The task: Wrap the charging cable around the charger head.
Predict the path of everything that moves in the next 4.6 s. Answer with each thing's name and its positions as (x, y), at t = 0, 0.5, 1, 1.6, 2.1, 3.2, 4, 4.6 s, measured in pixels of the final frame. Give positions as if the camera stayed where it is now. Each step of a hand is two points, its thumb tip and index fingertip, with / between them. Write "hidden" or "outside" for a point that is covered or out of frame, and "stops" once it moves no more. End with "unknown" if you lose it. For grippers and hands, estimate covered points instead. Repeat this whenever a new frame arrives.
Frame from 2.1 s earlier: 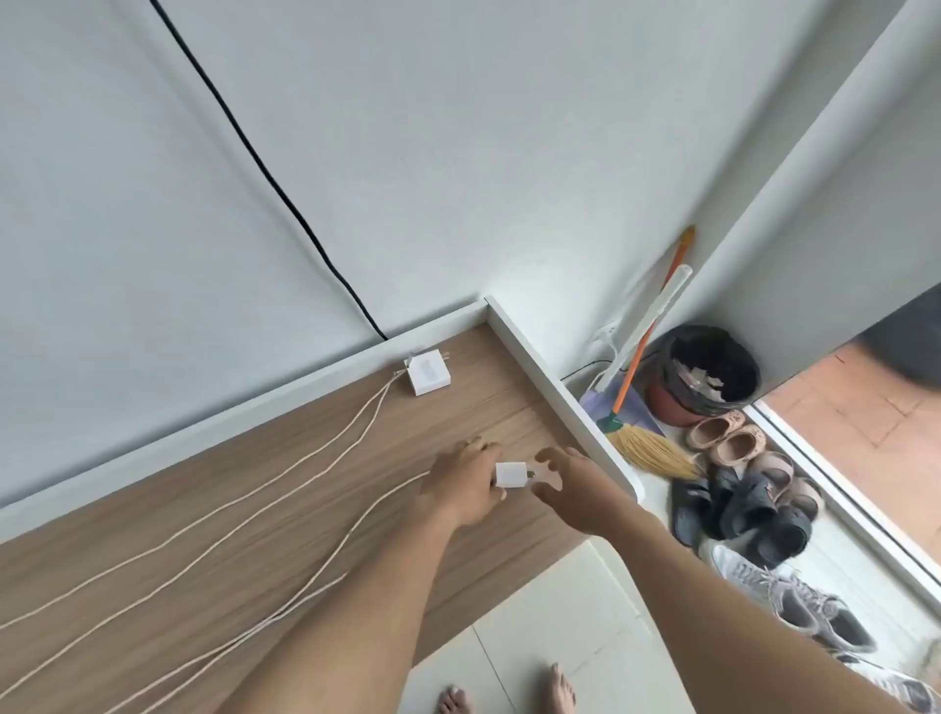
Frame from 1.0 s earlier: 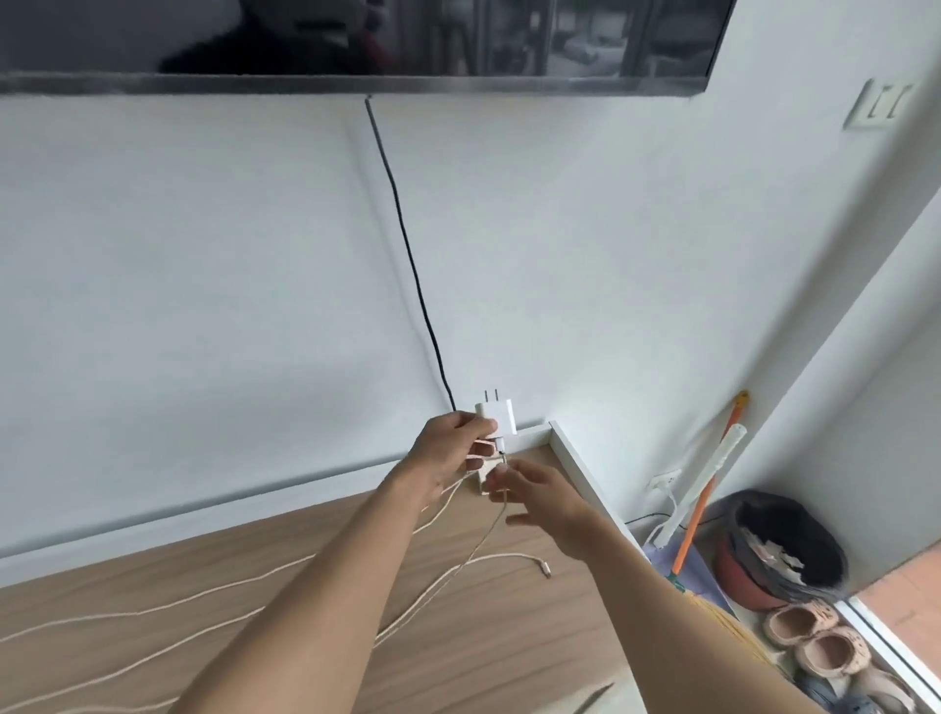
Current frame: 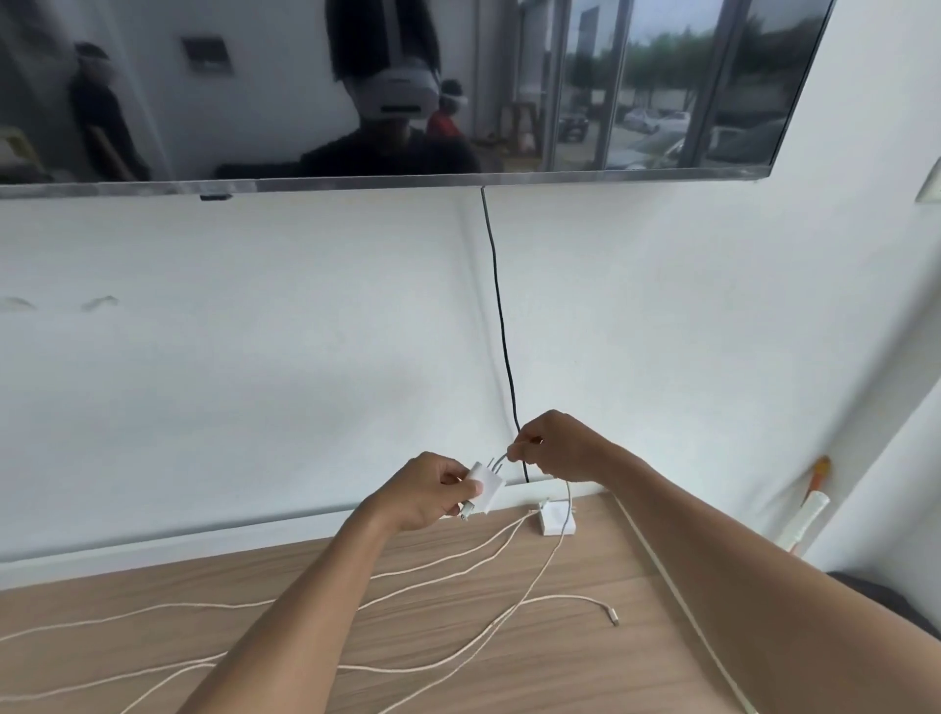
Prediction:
white charger with cable: (482, 487) (490, 453) (513, 445) (504, 450) (517, 481) (523, 403) (545, 361) (558, 429)
left hand: (477, 486)/(478, 493) (488, 453)/(486, 472) (505, 445)/(513, 461) (493, 452)/(506, 468) (504, 478)/(514, 489) (532, 396)/(523, 423) (537, 352)/(545, 376) (554, 423)/(550, 440)
right hand: (514, 448)/(513, 462) (518, 453)/(513, 471) (526, 477)/(517, 475) (506, 483)/(518, 495) (539, 468)/(533, 483) (544, 392)/(536, 408) (561, 421)/(552, 426) (579, 412)/(584, 420)

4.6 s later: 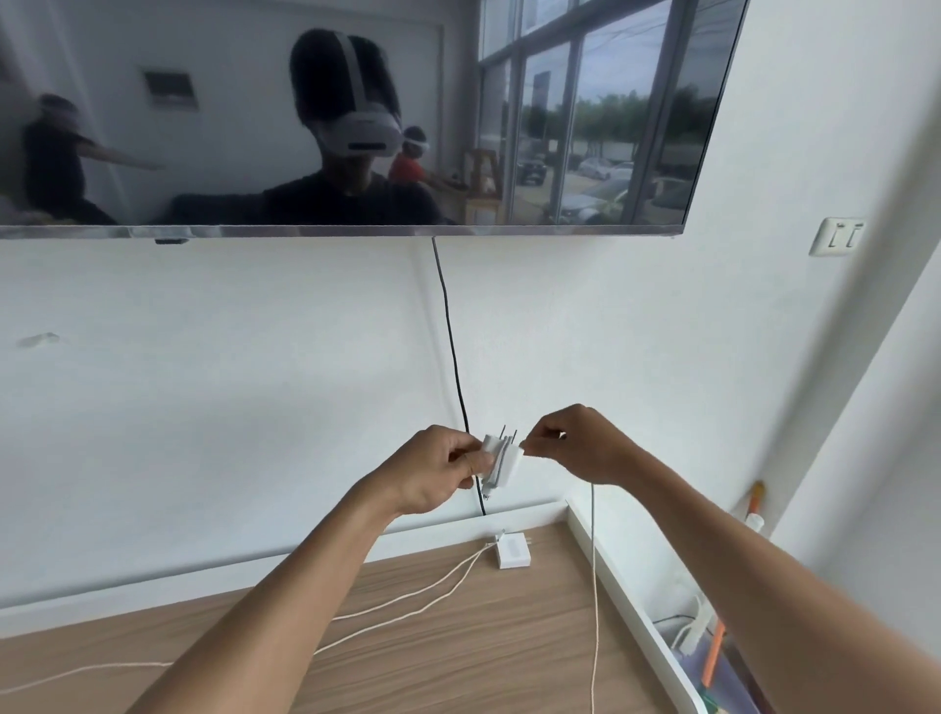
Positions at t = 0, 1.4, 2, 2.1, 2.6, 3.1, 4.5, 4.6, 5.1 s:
white charger with cable: (501, 461) (493, 444) (511, 451) (510, 447) (504, 429) (528, 454) (517, 464) (523, 464) (515, 430)
left hand: (496, 455)/(495, 471) (490, 430)/(505, 436) (502, 444)/(510, 435) (496, 441)/(502, 431) (491, 426)/(503, 411) (516, 455)/(522, 439) (502, 463)/(506, 451) (505, 464)/(513, 452) (498, 430)/(511, 418)
right hand: (521, 444)/(527, 452) (501, 437)/(491, 436) (523, 416)/(519, 423) (519, 413)/(516, 419) (525, 406)/(509, 416) (551, 467)/(517, 450) (528, 429)/(525, 441) (536, 416)/(526, 431) (520, 402)/(516, 413)

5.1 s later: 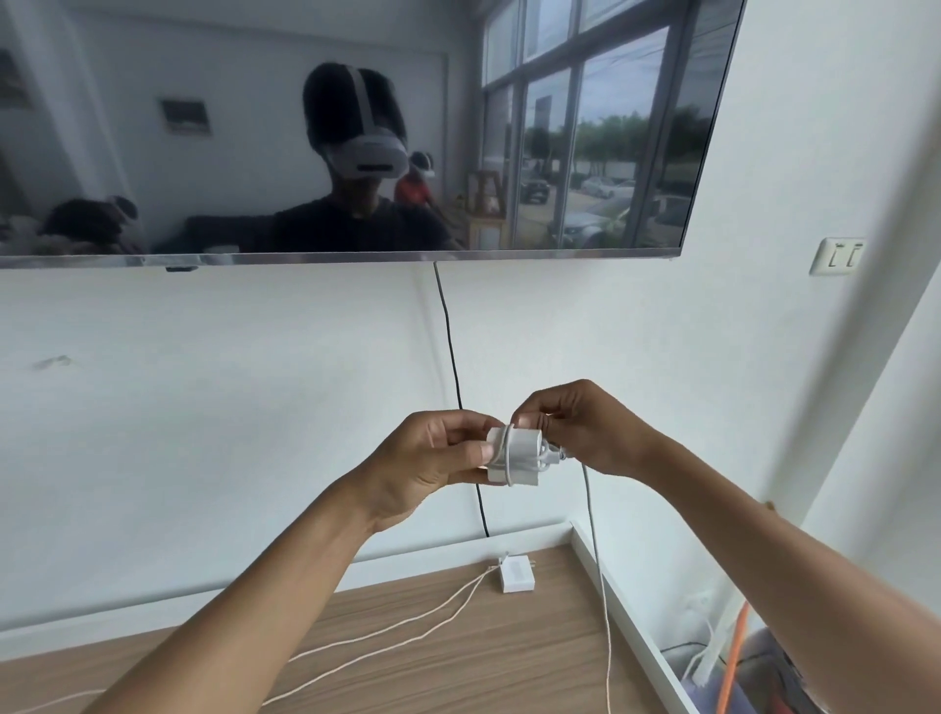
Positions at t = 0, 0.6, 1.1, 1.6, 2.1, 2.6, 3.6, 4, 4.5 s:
white charger with cable: (513, 455) (486, 427) (477, 454) (503, 472) (493, 420) (477, 447) (504, 469) (483, 417) (467, 436)
left hand: (496, 455)/(509, 443) (467, 425)/(475, 425) (468, 447)/(465, 443) (489, 468)/(498, 456) (472, 419)/(485, 416) (464, 444)/(462, 438) (481, 463)/(497, 448) (460, 417)/(461, 411) (448, 437)/(444, 430)
right hand: (519, 426)/(514, 437) (476, 465)/(466, 492) (499, 461)/(504, 479) (523, 421)/(506, 443) (477, 458)/(477, 481) (480, 465)/(492, 491) (500, 432)/(498, 448) (469, 452)/(463, 477) (485, 456)/(487, 473)

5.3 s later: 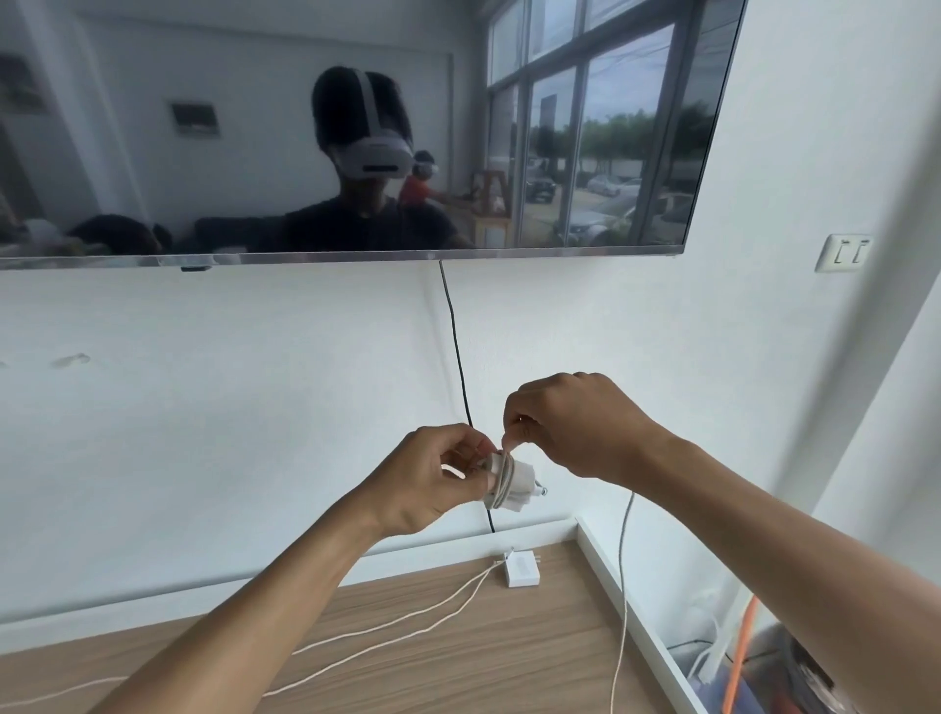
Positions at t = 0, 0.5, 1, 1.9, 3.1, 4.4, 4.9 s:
white charger with cable: (510, 481) (512, 447) (467, 409) (507, 474) (466, 435) (456, 414) (459, 428)
left hand: (489, 481)/(497, 465) (490, 445)/(501, 433) (444, 411)/(459, 413) (486, 465)/(491, 465) (457, 428)/(452, 431) (431, 409)/(449, 419) (443, 423)/(446, 429)
right hand: (514, 414)/(508, 433) (519, 423)/(500, 431) (500, 431)/(486, 451) (529, 421)/(516, 438) (478, 442)/(492, 457) (474, 436)/(488, 469) (475, 438)/(484, 449)

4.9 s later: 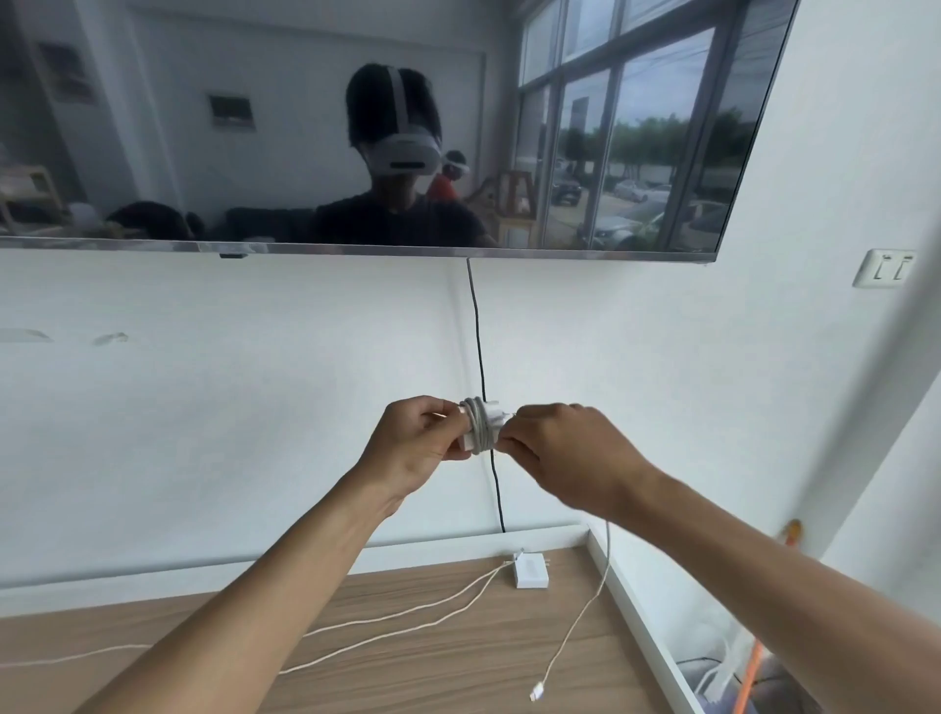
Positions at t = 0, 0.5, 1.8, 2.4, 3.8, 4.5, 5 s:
white charger with cable: (481, 424) (519, 437) (483, 416) (502, 459) (494, 458) (516, 439) (500, 406)
left hand: (465, 418)/(468, 425) (509, 429)/(502, 428) (463, 412)/(468, 421) (489, 452)/(491, 450) (480, 458)/(479, 451) (499, 441)/(514, 437) (486, 406)/(493, 412)
right hand: (497, 434)/(504, 447) (549, 395)/(536, 410) (500, 439)/(526, 462) (521, 422)/(516, 438) (499, 426)/(503, 434) (528, 408)/(519, 426) (531, 410)/(518, 425)

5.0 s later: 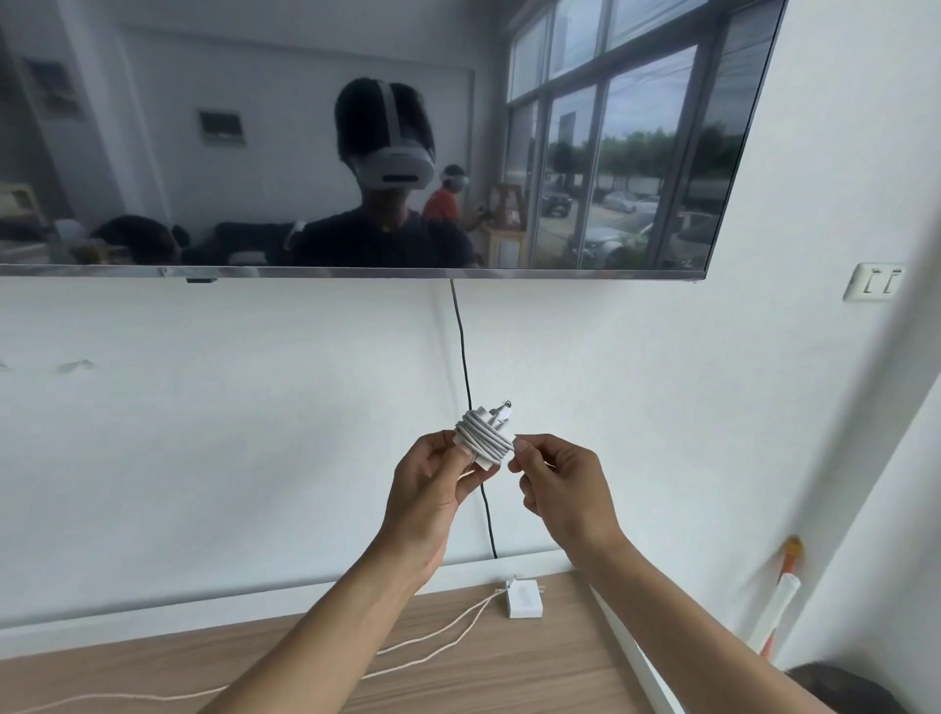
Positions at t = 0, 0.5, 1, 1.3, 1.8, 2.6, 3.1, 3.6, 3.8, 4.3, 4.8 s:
white charger with cable: (484, 437) (474, 434) (466, 431) (466, 426) (479, 432) (478, 440) (473, 448) (482, 467) (482, 474) (484, 475) (487, 484)
left hand: (469, 437)/(477, 443) (463, 440)/(466, 401) (451, 445)/(458, 405) (449, 439)/(460, 402) (459, 444)/(470, 407) (458, 448)/(475, 411) (451, 455)/(474, 420) (459, 467)/(481, 438) (460, 472)/(484, 444) (464, 477)/(486, 446) (473, 484)/(489, 451)
right hand: (517, 440)/(503, 458) (514, 436)/(504, 438) (518, 416)/(505, 415) (534, 437)/(518, 436) (521, 418)/(517, 414) (536, 431)/(509, 421) (514, 440)/(498, 433) (524, 467)/(503, 459) (524, 476)/(504, 468) (537, 473)/(510, 469) (518, 474)/(511, 473)

